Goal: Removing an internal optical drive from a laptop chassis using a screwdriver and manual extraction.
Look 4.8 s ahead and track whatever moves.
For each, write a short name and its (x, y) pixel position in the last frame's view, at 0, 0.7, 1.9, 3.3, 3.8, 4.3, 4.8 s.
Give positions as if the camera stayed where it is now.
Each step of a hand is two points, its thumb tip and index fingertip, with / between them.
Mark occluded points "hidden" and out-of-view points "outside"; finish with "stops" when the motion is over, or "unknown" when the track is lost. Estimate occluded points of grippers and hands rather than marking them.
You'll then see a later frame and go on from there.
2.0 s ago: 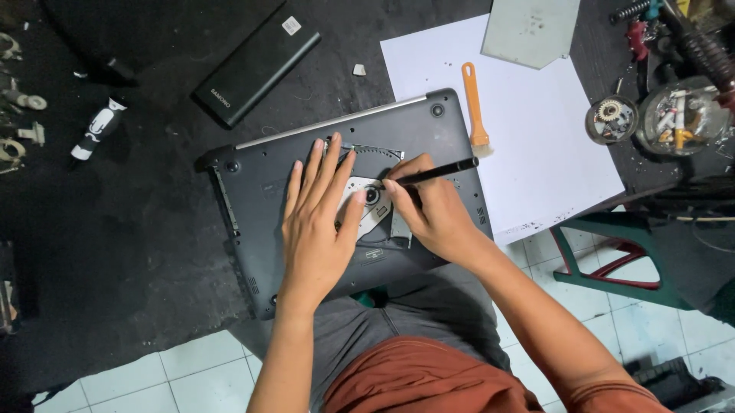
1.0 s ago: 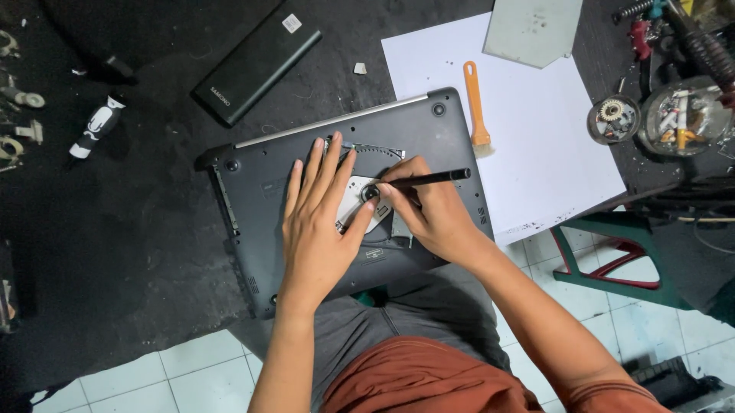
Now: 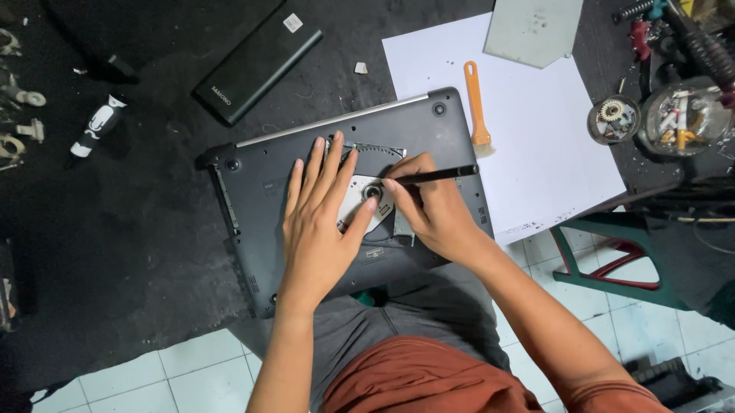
black precision screwdriver: (433, 176) (428, 180) (428, 179) (427, 178) (484, 179) (541, 151) (521, 164)
laptop optical drive: (370, 197) (370, 197) (370, 197) (370, 197) (371, 197) (370, 219) (370, 219)
left hand: (375, 201)/(357, 152) (379, 202)/(358, 153) (377, 201)/(357, 152) (377, 202)/(357, 152) (381, 198)/(353, 153) (332, 189)/(319, 174) (373, 273)/(320, 182)
right hand: (389, 178)/(387, 177) (381, 184)/(382, 181) (382, 182)/(382, 179) (381, 183)/(382, 180) (438, 174)/(433, 173) (527, 163)/(558, 191) (478, 121)/(508, 132)

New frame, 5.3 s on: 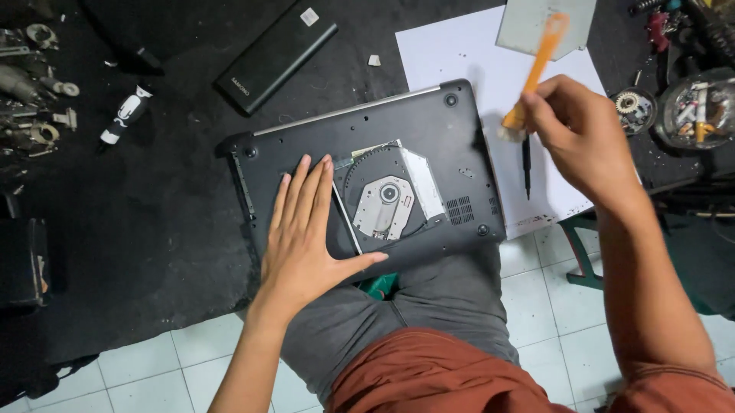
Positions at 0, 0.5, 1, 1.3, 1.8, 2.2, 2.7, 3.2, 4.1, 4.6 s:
orange cleaning brush: (534, 78) (445, 152) (401, 154) (342, 181) (363, 227) (380, 199) (364, 168) (366, 135) (372, 162) (374, 225)
right hand: (526, 95)/(522, 114) (431, 156)/(441, 156) (383, 160)/(377, 160) (342, 182)/(336, 181) (357, 219)/(374, 231) (364, 214)/(378, 220) (350, 179)/(360, 180) (352, 140)/(365, 145) (361, 165)/(358, 165) (364, 225)/(360, 225)

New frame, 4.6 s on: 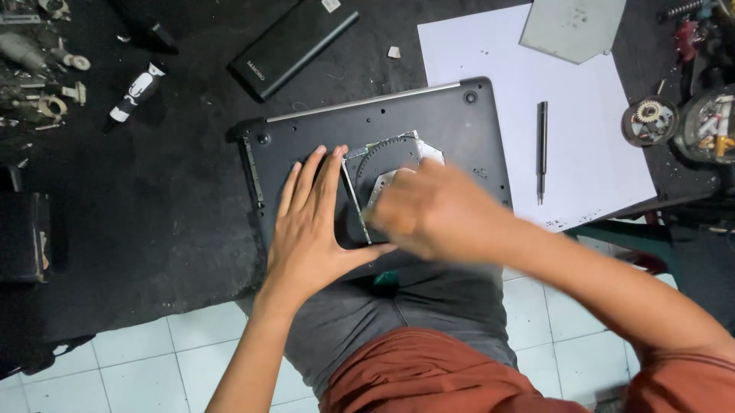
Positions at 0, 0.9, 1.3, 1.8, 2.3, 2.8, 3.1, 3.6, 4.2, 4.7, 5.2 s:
orange cleaning brush: (388, 219) (431, 240) (401, 218) (418, 228) (437, 215) (424, 189) (409, 223) (404, 220) (407, 219) (418, 200) (574, 159)
laptop optical drive: (388, 177) (388, 177) (388, 177) (388, 177) (388, 177) (388, 177) (388, 177) (388, 177) (388, 177) (388, 177) (401, 185)
left hand: (396, 247)/(340, 152) (396, 245)/(346, 152) (397, 244)/(345, 151) (395, 243)/(345, 150) (394, 242)/(347, 150) (397, 242)/(348, 150) (396, 243)/(346, 150) (395, 242)/(346, 151) (394, 241)/(347, 150) (396, 244)/(346, 151) (393, 233)/(361, 160)
right hand: (377, 219)/(373, 219) (408, 241)/(413, 247) (387, 228)/(391, 226) (403, 230)/(417, 229) (416, 217)/(425, 220) (470, 222)/(445, 204) (459, 229)/(426, 219) (456, 227)/(424, 219) (467, 224)/(422, 218) (462, 212)/(436, 197) (574, 174)/(581, 174)

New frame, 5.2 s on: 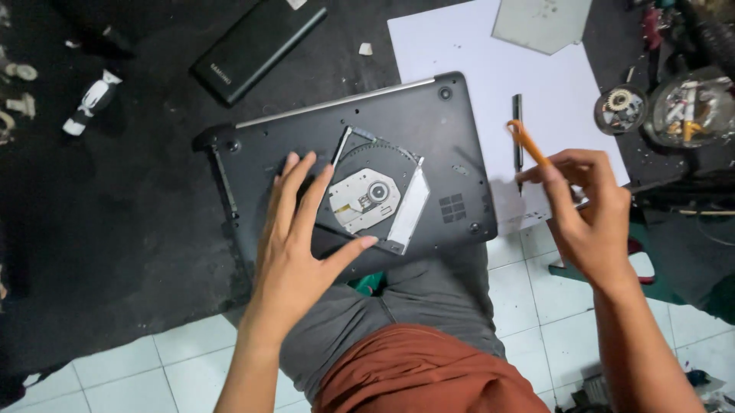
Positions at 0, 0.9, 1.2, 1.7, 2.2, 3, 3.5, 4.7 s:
black precision screwdriver: (518, 142) (519, 138) (549, 232) (442, 307) (248, 12) (191, 13) (309, 229) (313, 294)
orange cleaning brush: (542, 161) (590, 94) stops
dark screwdriver bit case: (258, 45) (258, 45) (258, 45) (258, 45) (262, 36) (238, 42) (364, 232) (377, 259)
left hand: (371, 239)/(332, 167) (371, 311)/(360, 296) (454, 321)/(458, 300) (410, 325)/(420, 315) (257, 65)/(227, 44) (252, 40)/(198, 55) (354, 238)/(354, 222) (350, 298)/(345, 284)
right hand: (548, 168)/(554, 167) (515, 171)/(536, 172) (537, 224)/(537, 218) (471, 313)/(476, 298) (506, 99)/(511, 98) (523, 102)/(518, 101) (461, 221)/(429, 168) (474, 210)/(489, 191)

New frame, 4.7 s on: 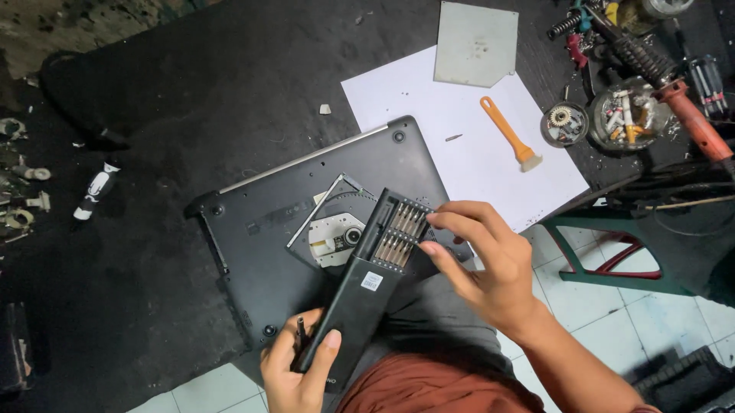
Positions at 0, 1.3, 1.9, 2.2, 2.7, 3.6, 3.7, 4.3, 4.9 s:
black precision screwdriver: (301, 335) (315, 313) (216, 120) hidden hidden (374, 360) (378, 364) (366, 186) (335, 194)
dark screwdriver bit case: (363, 293) (363, 309) (257, 128) (264, 124) (249, 127) stops
small screwdriver bit: hidden (446, 271) (458, 272) (471, 275) (432, 275) hidden hidden hidden hidden
left hand: (333, 335)/(330, 321) (343, 315)/(348, 313) (240, 117)/(236, 140) (235, 116)/(231, 126) (311, 256)/(321, 222) (385, 371)/(382, 344) (379, 371)/(387, 344) (342, 272)/(289, 217) (338, 261)/(295, 211)
right hand: (427, 240)/(435, 222) (456, 251)/(452, 269) (463, 255)/(473, 273) (476, 263)/(473, 271) (447, 272)/(437, 272) (410, 344)/(384, 343) (395, 356)/(385, 350) (359, 221)/(386, 125) (331, 219)/(340, 156)

